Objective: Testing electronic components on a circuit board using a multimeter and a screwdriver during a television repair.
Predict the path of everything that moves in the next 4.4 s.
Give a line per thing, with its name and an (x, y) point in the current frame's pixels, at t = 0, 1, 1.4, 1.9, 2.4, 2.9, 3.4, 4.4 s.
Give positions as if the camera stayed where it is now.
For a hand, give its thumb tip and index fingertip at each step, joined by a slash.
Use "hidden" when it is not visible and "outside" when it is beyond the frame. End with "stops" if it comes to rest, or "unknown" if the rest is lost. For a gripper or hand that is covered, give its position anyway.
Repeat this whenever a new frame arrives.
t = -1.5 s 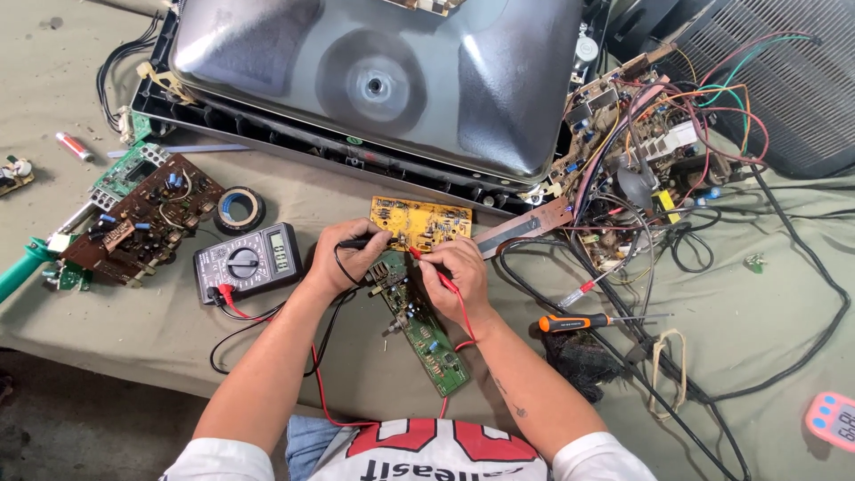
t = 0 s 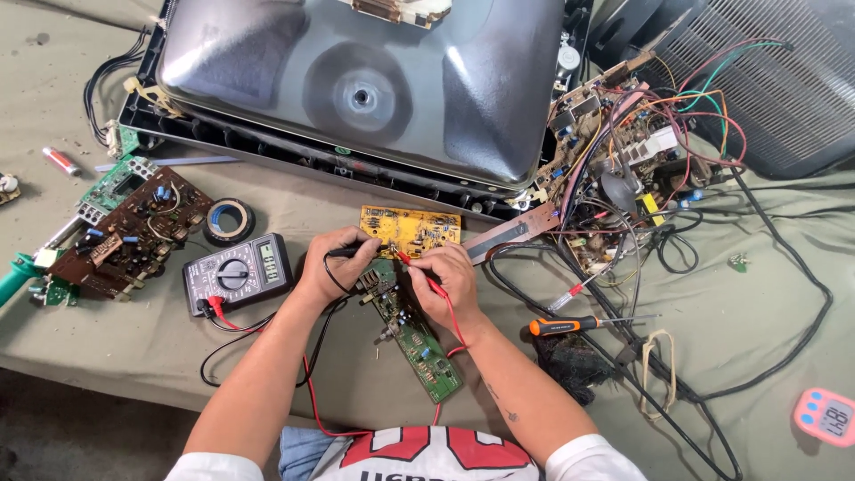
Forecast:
red multimeter probe: (425, 277) (422, 274) (431, 277) (462, 282) (489, 336) (508, 368) (518, 379) (439, 269)
black multimeter probe: (347, 250) (347, 251) (344, 251) (337, 254) (335, 246) (329, 280) (331, 282) (335, 255)
left hand: (374, 239)/(373, 245) (375, 241)/(372, 249) (374, 240)/(372, 247) (364, 236)/(365, 244) (362, 231)/(360, 233) (350, 268)/(348, 266) (353, 273)/(347, 270) (359, 238)/(360, 239)
right hand: (411, 269)/(413, 266) (412, 267)/(414, 265) (416, 269)/(416, 267) (456, 284)/(456, 273) (472, 327)/(470, 314) (486, 350)/(484, 338) (488, 355)/(488, 347) (416, 265)/(419, 256)

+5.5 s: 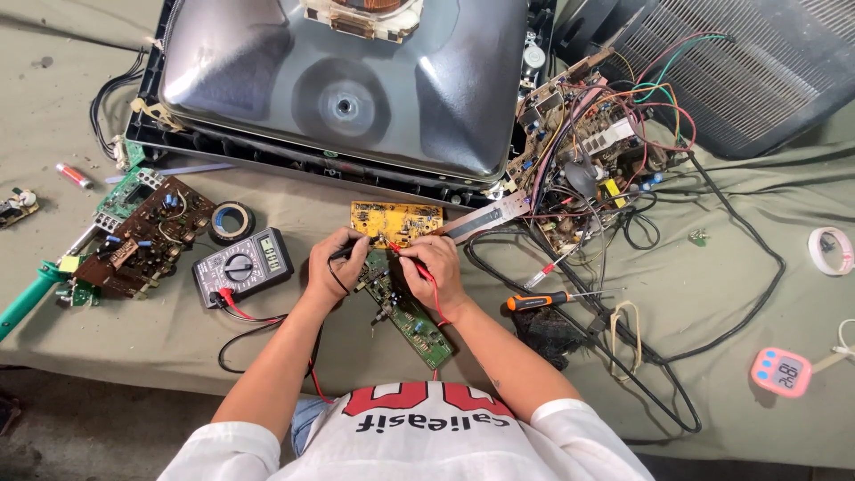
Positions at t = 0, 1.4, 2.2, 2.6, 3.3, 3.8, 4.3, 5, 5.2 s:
yellow circuit board with green underside: (397, 222) (397, 222) (397, 222) (397, 222) (397, 222) (397, 222) (397, 222) (388, 231) (380, 234)
red multimeter probe: (412, 262) (437, 279) (444, 279) stops
black multimeter probe: (343, 250) (349, 247) (339, 271) stops
narrow brown and green circuit strip: (485, 218) (485, 218) (485, 218) (496, 212) (548, 183) (594, 134) stops
left hand: (364, 237)/(366, 241) (363, 242)/(363, 239) (354, 265)/(353, 260) (355, 263)/(352, 259) (355, 262)/(353, 257) (351, 262)/(351, 255) (347, 260)/(351, 251) stops
right hand: (403, 258)/(402, 256) (425, 282)/(421, 273) (438, 260)/(426, 245) (453, 252)/(443, 227) (525, 234)/(538, 228) (573, 203)/(586, 188) (486, 257)/(486, 253) (448, 230)/(446, 218) (435, 232)/(436, 221)

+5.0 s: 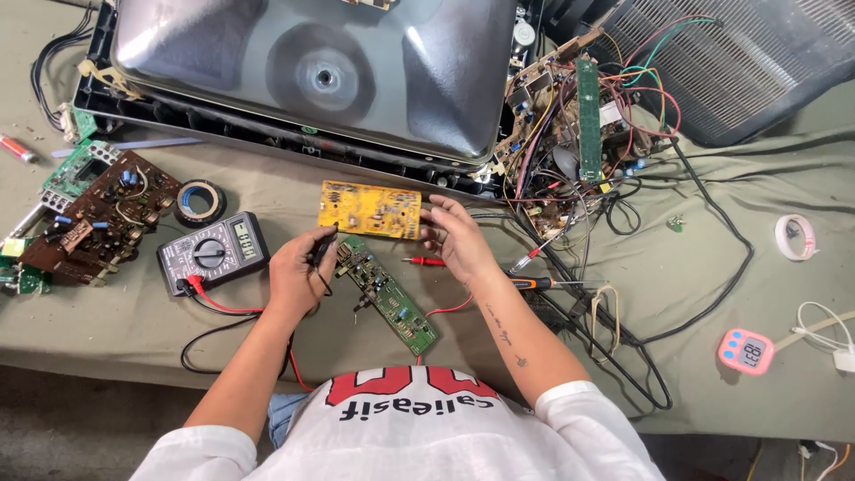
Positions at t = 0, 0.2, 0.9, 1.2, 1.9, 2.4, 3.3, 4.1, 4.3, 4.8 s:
yellow circuit board with green underside: (370, 211) (361, 215) (448, 218) (457, 214) (434, 227) (423, 253) (379, 222) stops
black multimeter probe: (322, 247) (319, 251) (307, 232) (314, 212) (324, 205) stops
orange and black screwdriver: (532, 283) (532, 283) (532, 283) (532, 283) (532, 283) (532, 283) (513, 283) (513, 263) (453, 264) (429, 288)
left hand: (332, 242)/(334, 229) (333, 242)/(333, 230) (311, 238)/(316, 217) (315, 217)/(313, 196) (367, 234)/(349, 195) (386, 256)/(385, 230) (345, 234)/(349, 215) (344, 238)/(334, 206) (346, 243)/(331, 213) (351, 241)/(329, 213)
right hand: (434, 212)/(431, 199) (419, 213)/(420, 202) (484, 228)/(487, 227) (504, 227)/(502, 229) (479, 230)/(475, 224) (473, 242)/(467, 239) (503, 297)/(508, 270) (509, 265)/(537, 245) (459, 278)/(486, 260) (407, 299)/(417, 281)

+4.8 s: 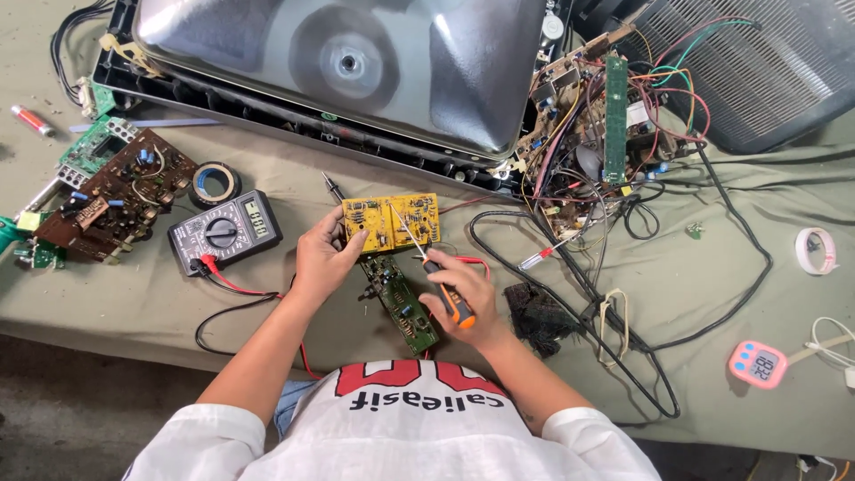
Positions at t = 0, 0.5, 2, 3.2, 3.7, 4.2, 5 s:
yellow circuit board with green underside: (391, 222) (392, 222) (387, 218) (439, 243) (438, 261) (439, 263) (426, 260)
orange and black screwdriver: (446, 290) (428, 317) (499, 305) (481, 246) stops
left hand: (363, 234)/(343, 204) (359, 233)/(344, 205) (356, 231)/(344, 209) (400, 279)/(388, 251) (404, 280)/(404, 269) (405, 285)/(416, 269) (419, 266)/(416, 265)
right hand: (419, 297)/(430, 279) (406, 322)/(406, 308) (481, 299)/(482, 290) (471, 251)/(488, 216) (458, 268)/(471, 234) (460, 262)/(470, 232) (423, 270)/(430, 254)

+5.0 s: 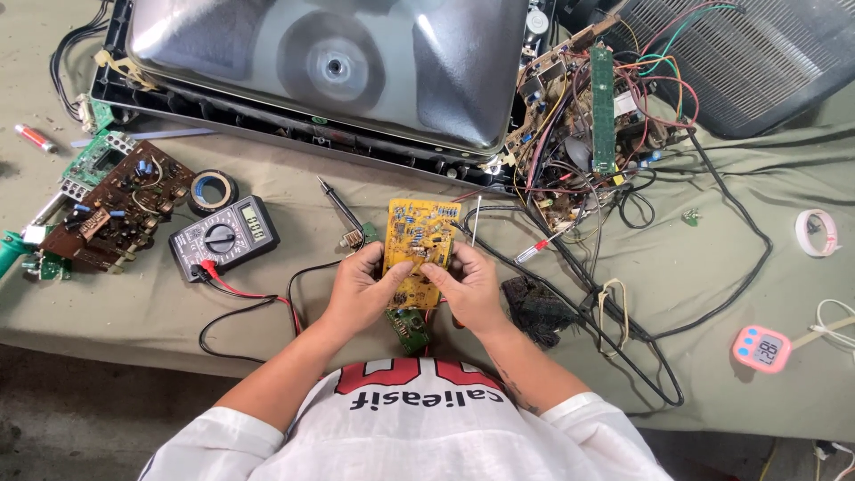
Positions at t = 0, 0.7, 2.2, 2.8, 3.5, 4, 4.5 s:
yellow circuit board with green underside: (419, 254) (412, 261) (413, 262) (409, 265) stops
left hand: (413, 260)/(410, 259) (392, 252)/(392, 277) (394, 246)/(399, 248) (378, 243)/(380, 240) (380, 243)/(384, 237) (375, 241)/(371, 246) (375, 244)/(366, 241)
right hand: (417, 264)/(424, 248) (420, 271)/(421, 252) (422, 272)/(423, 259) (419, 278)/(419, 262) stops

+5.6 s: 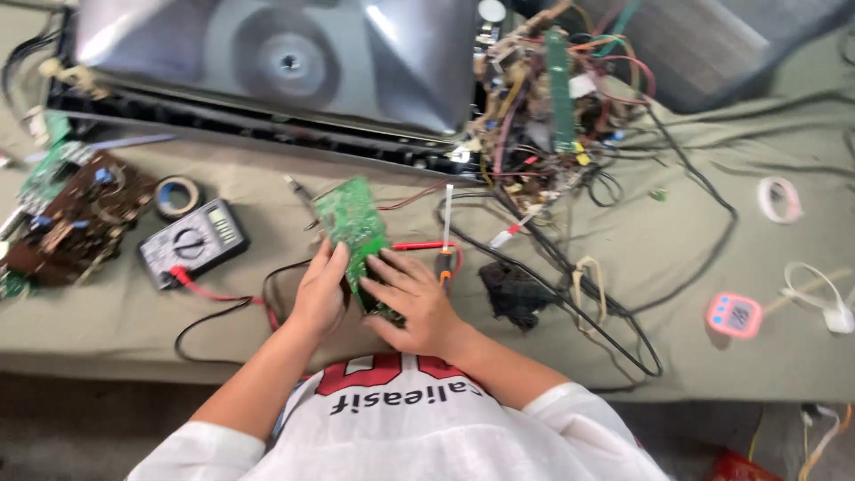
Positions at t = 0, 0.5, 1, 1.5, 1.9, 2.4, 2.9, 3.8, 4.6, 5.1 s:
yellow circuit board with green underside: (357, 240) (364, 252) (372, 273) (406, 311) (390, 312) (372, 295) (401, 260) (385, 280) (373, 274) (377, 267)
black cleaning rag: (514, 293) (514, 293) (502, 289) (511, 290) (513, 300) (505, 324) (405, 280) (390, 286) (401, 286) (383, 302)
left hand: (350, 242)/(342, 226) (369, 244)/(363, 231) (379, 263)/(379, 255) (411, 304)/(393, 300) (389, 306)/(363, 307) (382, 286)/(369, 302) (385, 255)/(394, 233) (363, 254)/(409, 250) (350, 249)/(382, 240) (355, 241)/(388, 237)
right hand: (363, 317)/(359, 280) (484, 302)/(493, 269) (499, 303)/(514, 265) (497, 290)/(494, 279) (485, 304)/(490, 273) (486, 315)/(482, 304) (404, 278)/(410, 244) (400, 271)/(398, 261) (424, 262)/(420, 249) (404, 275)/(402, 251)

